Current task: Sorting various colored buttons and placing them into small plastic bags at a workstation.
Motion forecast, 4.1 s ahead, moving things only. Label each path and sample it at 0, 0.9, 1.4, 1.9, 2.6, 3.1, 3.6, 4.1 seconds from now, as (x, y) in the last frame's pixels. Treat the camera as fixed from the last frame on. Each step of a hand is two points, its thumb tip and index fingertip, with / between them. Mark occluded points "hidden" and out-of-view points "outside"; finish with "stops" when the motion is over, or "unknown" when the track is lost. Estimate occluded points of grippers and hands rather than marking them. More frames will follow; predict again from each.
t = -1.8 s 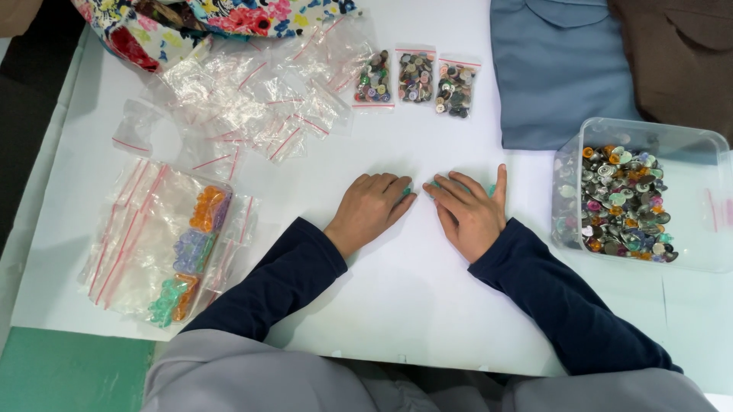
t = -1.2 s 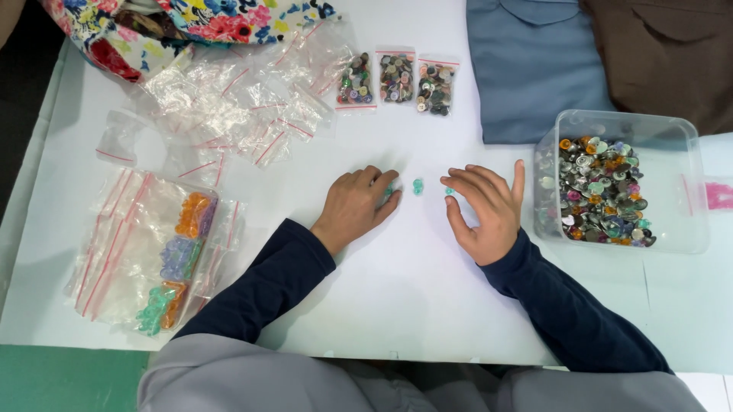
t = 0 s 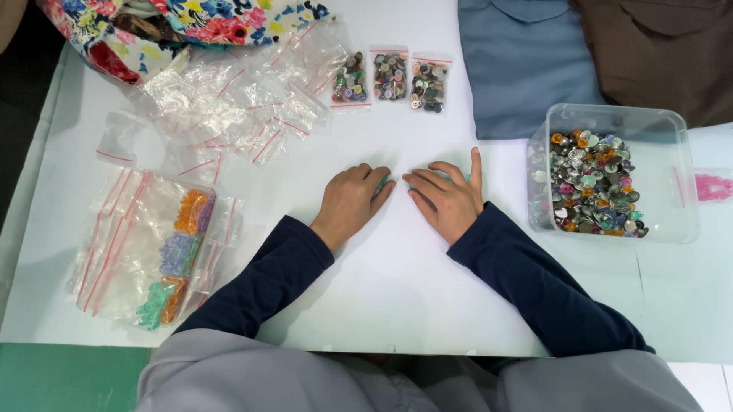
left hand: (390, 182)/(386, 172) (595, 174)/(593, 169) (549, 201)/(544, 193) (541, 198)/(543, 196) (598, 144)/(603, 125) (549, 155)/(551, 171) (544, 163)/(544, 174) (571, 145)/(571, 149)
right hand: (411, 188)/(406, 177) (581, 202)/(578, 187) (551, 231)/(556, 186) (534, 220)/(552, 187) (598, 172)/(610, 161) (546, 211)/(546, 217) (533, 232)/(529, 225) (597, 177)/(592, 160)

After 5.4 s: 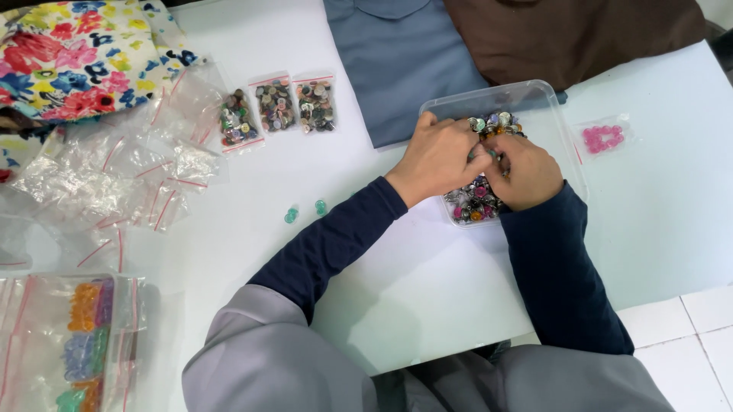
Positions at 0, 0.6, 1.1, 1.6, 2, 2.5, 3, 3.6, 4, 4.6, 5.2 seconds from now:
small clear zip bag: hidden hidden hidden hidden hidden (205, 165) (223, 280) (233, 229) (214, 224) (251, 232) (257, 252)
teal button: hidden (429, 165) (266, 246) (235, 242) (227, 249) (225, 241) (225, 241) (225, 241) (225, 241) hidden hidden
teal button: (493, 153) (490, 140) (287, 229) (243, 233) (235, 236) (232, 238) (232, 238) (232, 238) (232, 238) hidden hidden
left hand: (481, 150)/(464, 161) (430, 171)/(441, 137) (283, 241)/(275, 235) (255, 236)/(245, 234) (250, 246)/(240, 247) (219, 251)/(204, 238) (244, 253)/(211, 214) (239, 222)/(239, 227) (226, 220)/(234, 226) (154, 239)/(211, 219) (227, 225)/(290, 219)
right hand: (481, 151)/(487, 150) (497, 141)/(482, 130) (310, 225)/(303, 218) (266, 230)/(263, 222) (265, 232)/(253, 216) (224, 202)/(217, 179) (230, 246)/(241, 252) (259, 212)/(257, 176) (278, 193)/(272, 190) (269, 191)/(265, 191) (263, 221)/(250, 223)

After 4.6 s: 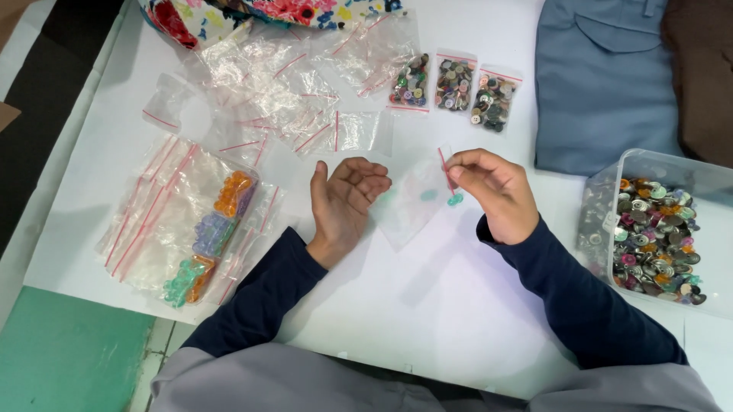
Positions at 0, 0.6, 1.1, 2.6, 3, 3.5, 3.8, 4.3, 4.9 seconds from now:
small clear zip bag: (412, 199) (403, 220) (401, 213) (344, 174) (370, 186) (421, 236) (416, 226) (388, 188) (416, 224)
pair of teal buttons: (428, 195) (428, 195) (428, 195) (428, 195) (428, 195) (428, 195) (428, 195) (423, 202) (450, 213)
teal button: hidden hidden hidden (391, 191) (419, 202) (459, 218) hidden hidden hidden
teal button: hidden hidden hidden (395, 188) (424, 199) (465, 216) hidden hidden hidden
left hand: (316, 165)/(368, 169) (393, 183)/(436, 201) (399, 184)/(434, 202) (315, 137)/(351, 136) (343, 147)/(383, 147) (430, 214)/(458, 231) (419, 192)/(452, 212) (367, 149)/(409, 155) (424, 210)/(444, 217)
right hand: (453, 170)/(446, 168) (426, 194)/(416, 191) (428, 201)/(422, 197) (392, 211)/(375, 191) (399, 238)/(387, 231) (463, 223)/(467, 208) (471, 221)/(457, 209) (430, 213)/(417, 205) (454, 214)/(453, 202)

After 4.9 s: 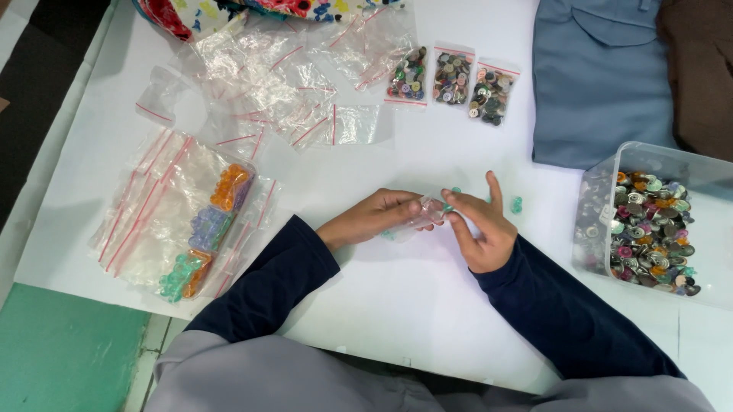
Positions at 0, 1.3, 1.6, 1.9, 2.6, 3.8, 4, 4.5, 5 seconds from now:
small clear zip bag: (412, 220) (409, 227) (396, 194) (396, 192) (441, 243) (448, 253) (446, 247) (391, 170) (430, 215)
pair of teal buttons: (455, 191) (431, 209) hidden hidden hidden hidden hidden hidden hidden
pair of teal buttons: (492, 200) (492, 200) (480, 201) (470, 202) (475, 225) hidden hidden hidden hidden
pair of teal buttons: (517, 205) (517, 205) (517, 205) (517, 205) (517, 205) (480, 244) (473, 240) hidden hidden
teal button: hidden hidden hidden hidden hidden (427, 189) (427, 189) (426, 188) (445, 201)
left hand: (421, 206)/(440, 213) (414, 201)/(442, 224) (380, 153)/(422, 166) (377, 151)/(419, 163) (445, 210)/(472, 236) (460, 239)/(481, 252) (452, 225)/(474, 242) (363, 152)/(406, 145) (422, 193)/(452, 205)
right hand: (451, 210)/(449, 197) (441, 219)/(429, 206) (465, 199)/(461, 175) (474, 216)/(463, 203) (488, 229)/(477, 205) (481, 251)/(490, 245) (486, 249)/(475, 226) (430, 192)/(423, 185) (455, 203)/(451, 194)

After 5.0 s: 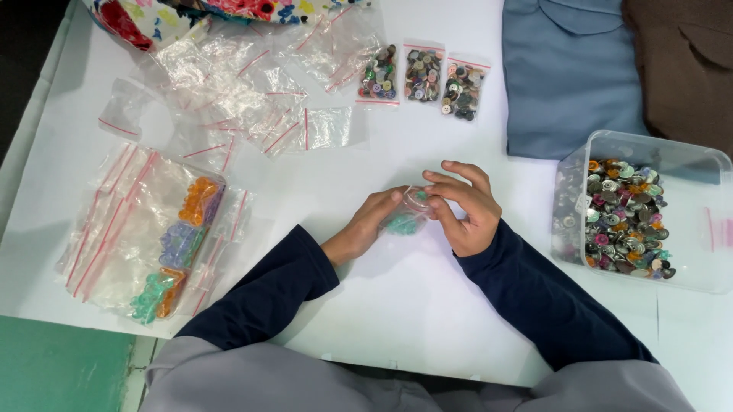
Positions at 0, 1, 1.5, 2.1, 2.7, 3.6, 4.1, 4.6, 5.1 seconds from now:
small clear zip bag: (408, 211) (431, 175) (425, 172) (426, 179) (437, 176) (443, 178) (439, 188) (436, 183) (433, 171)
left hand: (398, 190)/(430, 199) (413, 201)/(411, 187) (407, 190)/(405, 192) (414, 209)/(407, 192) (414, 198)/(414, 191) (413, 206)/(411, 197) (417, 211)/(416, 192) (410, 195)/(408, 195) (403, 185)/(403, 189)
right hand: (431, 197)/(427, 189) (420, 197)/(422, 185) (423, 191)/(419, 183) (422, 198)/(427, 190) (422, 197)/(429, 183) (422, 197)/(427, 179) (425, 198)/(430, 177) (420, 202)/(425, 177) (437, 184)/(432, 168)

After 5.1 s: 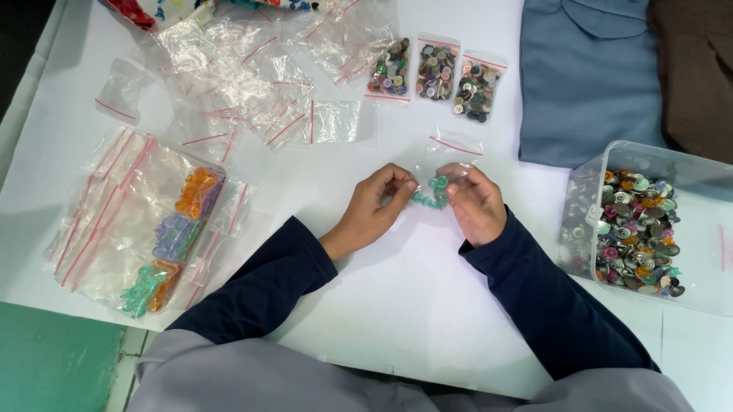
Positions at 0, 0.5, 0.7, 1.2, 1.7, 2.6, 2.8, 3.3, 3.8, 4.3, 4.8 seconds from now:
small clear zip bag: (443, 172) (431, 183) (429, 183) (434, 176) (428, 175) (429, 182) (429, 178) (429, 178) (434, 178) (432, 174) (418, 186)
left hand: (412, 185)/(412, 188) (426, 203)/(421, 181) (426, 204)/(417, 187) (424, 197)/(423, 189) (427, 209)/(423, 185) (419, 206)/(417, 194) (417, 206)/(417, 195) (425, 206)/(416, 194) stops
right hand: (447, 185)/(442, 168) (439, 192)/(442, 178) (439, 189)/(442, 175) (438, 186)/(439, 176) (441, 189)/(441, 176) (433, 200)/(436, 185) (431, 199)/(435, 186) (435, 193)/(437, 185) (435, 195)/(433, 189) (426, 205)/(428, 186) (424, 211)/(428, 191)

